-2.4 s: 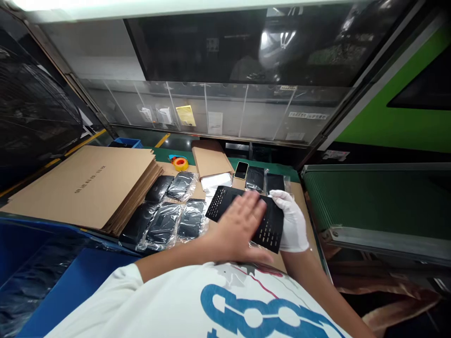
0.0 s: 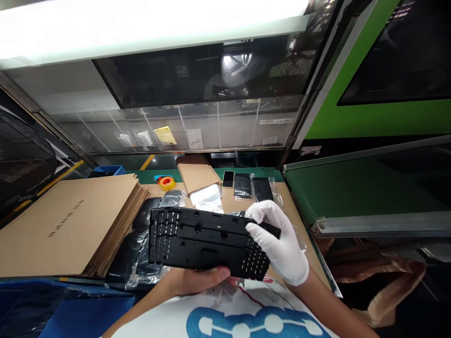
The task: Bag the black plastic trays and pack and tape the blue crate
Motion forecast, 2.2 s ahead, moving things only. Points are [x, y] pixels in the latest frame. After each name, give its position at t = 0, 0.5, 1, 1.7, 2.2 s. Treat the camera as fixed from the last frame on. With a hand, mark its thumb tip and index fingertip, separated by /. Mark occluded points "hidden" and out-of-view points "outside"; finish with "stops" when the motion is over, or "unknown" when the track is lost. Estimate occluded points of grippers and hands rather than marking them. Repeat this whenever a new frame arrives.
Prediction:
left hand: [227, 269]/[237, 284] [228, 270]/[237, 288] [227, 269]/[235, 288] [226, 264]/[230, 276] [225, 276]/[232, 286]
right hand: [248, 224]/[258, 226] [274, 221]/[261, 229] [266, 216]/[258, 227] [257, 212]/[250, 224] [255, 221]/[253, 233]

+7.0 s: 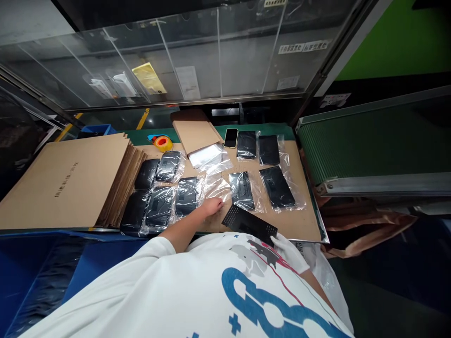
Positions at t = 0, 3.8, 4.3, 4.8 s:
clear plastic bag: [216, 191] [263, 134] [260, 136] [238, 166]
left hand: [223, 204]/[221, 207] [251, 171]/[246, 175] [248, 169]/[242, 173] [249, 202]/[253, 198]

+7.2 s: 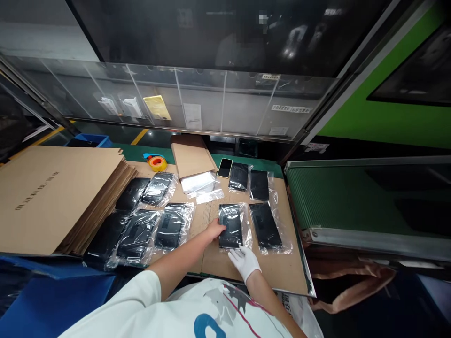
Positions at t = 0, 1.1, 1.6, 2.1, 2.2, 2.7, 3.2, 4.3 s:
black plastic tray: [230, 225] [237, 212] stops
clear plastic bag: [233, 225] [237, 213] stops
black plastic tray: hidden hidden hidden [275, 262] [266, 265] [253, 263] [214, 228] [216, 210]
left hand: [226, 228]/[222, 219] [209, 242]/[205, 239] [212, 239]/[212, 234] [182, 244]/[178, 226] [181, 244]/[184, 228] [182, 237]/[183, 222] [185, 234]/[190, 231] [176, 220]/[168, 236]

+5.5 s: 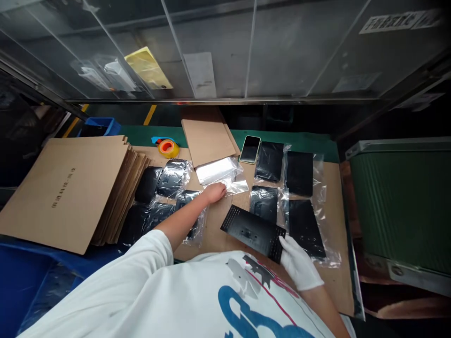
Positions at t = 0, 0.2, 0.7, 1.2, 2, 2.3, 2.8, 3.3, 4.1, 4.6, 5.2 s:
black plastic tray: [253, 232] [250, 223] [249, 219] [259, 213] [248, 203] [245, 203] [251, 220] [250, 237] [250, 255] [253, 250] [273, 226]
clear plastic bag: [233, 186] [234, 187] [235, 186] [233, 183] [234, 191] [234, 190] [243, 204] [246, 246] [244, 262] [256, 248] [269, 228]
left hand: [226, 190]/[224, 192] [226, 190]/[224, 192] [230, 194]/[228, 195] [232, 196]/[230, 197] [238, 209]/[235, 206] [228, 207]/[227, 206] [232, 229]/[232, 227] [258, 329]/[256, 317] [266, 260]/[264, 258] [298, 329]/[309, 323] [251, 278]/[246, 272]
right hand: [280, 237]/[278, 232] [274, 227]/[274, 224] [272, 222]/[272, 222] [280, 220]/[280, 216] [263, 215]/[264, 211] [264, 222]/[264, 215] [270, 246]/[272, 238] [282, 261]/[279, 246] [287, 277]/[284, 256] [295, 283]/[297, 260] [290, 273]/[293, 263]

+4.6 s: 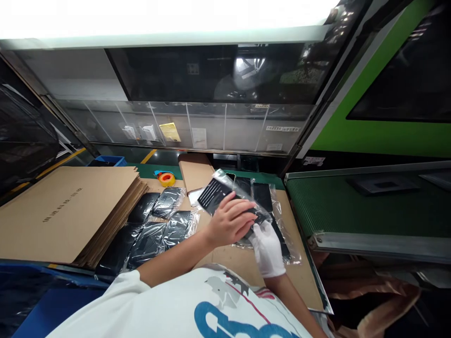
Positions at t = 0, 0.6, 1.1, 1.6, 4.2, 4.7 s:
black plastic tray: [231, 207] [242, 203] [233, 211] [226, 220] [215, 233] [215, 233]
clear plastic bag: [233, 203] [239, 200] [233, 209] [225, 221] [216, 234] [216, 234]
left hand: [251, 224]/[255, 221] [231, 224]/[229, 230] [230, 234]/[224, 244] [231, 251]/[228, 263] [269, 242]/[270, 217] unknown
right hand: [253, 221]/[255, 216] [253, 224]/[256, 224] [244, 230]/[247, 231] [240, 232]/[242, 236] [260, 226]/[258, 217] unknown

